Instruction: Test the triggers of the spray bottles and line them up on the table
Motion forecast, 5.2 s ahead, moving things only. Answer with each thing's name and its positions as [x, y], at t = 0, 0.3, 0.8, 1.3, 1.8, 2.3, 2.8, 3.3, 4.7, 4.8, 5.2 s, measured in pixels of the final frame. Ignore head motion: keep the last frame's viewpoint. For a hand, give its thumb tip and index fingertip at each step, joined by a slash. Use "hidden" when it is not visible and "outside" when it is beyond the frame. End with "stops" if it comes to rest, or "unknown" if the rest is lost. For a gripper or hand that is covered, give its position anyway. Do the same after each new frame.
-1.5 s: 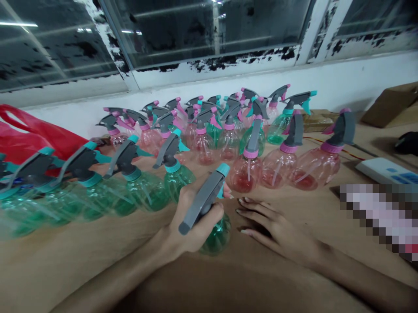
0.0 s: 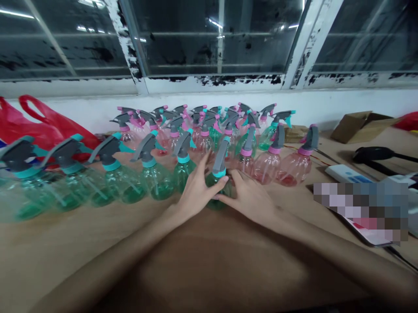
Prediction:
green spray bottle: [219, 177] [218, 171] [217, 163] [215, 158] stops
pink spray bottle: [246, 156] [246, 156] [246, 156] [246, 156] [244, 157] [250, 171] [248, 199] [225, 198] [217, 188] stops
left hand: [227, 179]/[215, 150] [203, 207]/[203, 187] [216, 237]/[220, 214] [217, 238]/[220, 214] [218, 235]/[224, 216] [242, 191]/[240, 176] [267, 192]/[264, 169] [230, 187]/[239, 175] [223, 189]/[231, 182] [223, 189]/[229, 184] [223, 189]/[228, 184]
right hand: [216, 194]/[226, 181] [214, 187]/[225, 169] [212, 177]/[225, 161] [241, 171]/[244, 166] [239, 163]/[249, 148] [245, 178]/[251, 168] [231, 231]/[241, 200] [227, 234]/[225, 196] [243, 214]/[236, 192] stops

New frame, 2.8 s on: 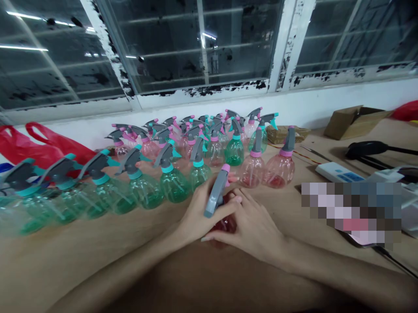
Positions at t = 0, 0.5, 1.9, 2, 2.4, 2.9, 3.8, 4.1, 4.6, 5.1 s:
pink spray bottle: [221, 207] [199, 207] [192, 198] [192, 198] [193, 197] stops
left hand: [238, 199]/[237, 176] [207, 196]/[215, 183] [201, 197]/[207, 190] [200, 198]/[205, 193] [201, 197]/[204, 193] [201, 198]/[203, 193] [199, 193]/[206, 191] [198, 189]/[206, 185] [199, 189]/[204, 188] [200, 189]/[210, 183]
right hand: [205, 238]/[221, 207] [206, 241]/[207, 203] [230, 220]/[224, 199] stops

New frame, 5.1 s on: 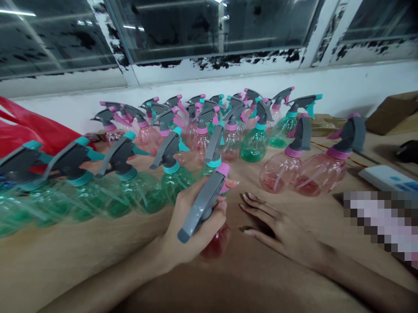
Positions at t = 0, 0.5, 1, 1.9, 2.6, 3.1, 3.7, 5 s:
left hand: [220, 204]/[236, 196] [220, 205]/[233, 198] [223, 203]/[231, 198] [221, 201]/[233, 192] [221, 200]/[231, 189] [220, 200]/[224, 200] [215, 206]/[226, 201] [217, 206]/[229, 197]

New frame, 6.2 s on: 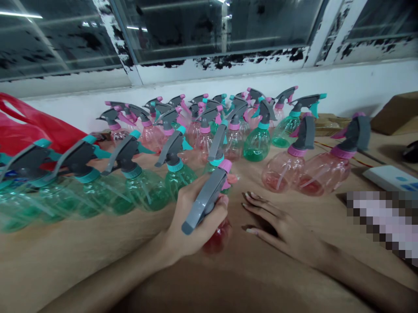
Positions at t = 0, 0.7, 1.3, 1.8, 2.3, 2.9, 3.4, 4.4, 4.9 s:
left hand: [223, 196]/[231, 196] [224, 198]/[227, 203] [224, 197]/[230, 198] unknown

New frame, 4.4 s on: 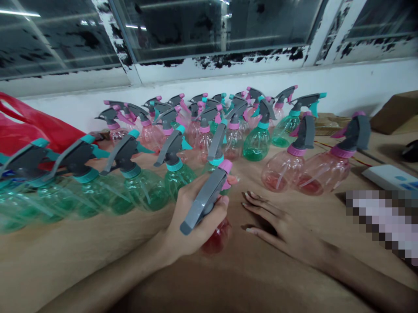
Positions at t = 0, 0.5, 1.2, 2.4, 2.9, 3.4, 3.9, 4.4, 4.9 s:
pink spray bottle: [211, 210] [212, 211] [228, 207] [256, 164] [254, 160] stops
pink spray bottle: [291, 157] [291, 157] [291, 157] [291, 157] [291, 157] [290, 155] [299, 197] [254, 227] [224, 220]
left hand: [224, 197]/[236, 191] [227, 196]/[234, 191] [243, 186]/[241, 186] [266, 200]/[254, 160] [244, 235]/[250, 213] [280, 228]/[289, 221] [295, 221]/[284, 187] [270, 225]/[273, 194] [238, 214]/[262, 185]
right hand: [252, 230]/[243, 203] [252, 231]/[243, 203] [255, 239]/[247, 199] [255, 180]/[256, 166] [261, 177]/[268, 161] [287, 159]/[294, 147] [291, 214]/[298, 198] [230, 267]/[239, 220] [202, 264]/[212, 214]

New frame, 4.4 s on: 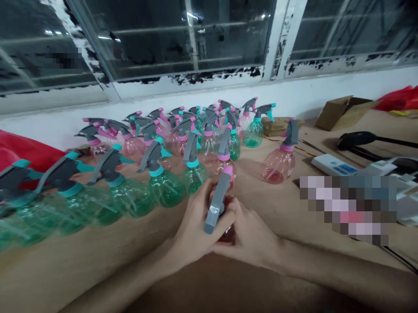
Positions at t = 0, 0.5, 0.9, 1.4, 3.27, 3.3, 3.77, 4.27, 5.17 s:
pink spray bottle: [223, 213] [200, 211] stops
left hand: [232, 208]/[232, 185] [207, 203]/[222, 179] [204, 205]/[218, 191] [204, 207]/[218, 196] [208, 210]/[215, 188] [208, 210]/[215, 188] [208, 214]/[223, 191] [208, 210]/[223, 191] [208, 208]/[221, 189]
right hand: [206, 248]/[214, 211] [184, 251]/[193, 210] [221, 249]/[212, 206] [233, 235]/[224, 209] stops

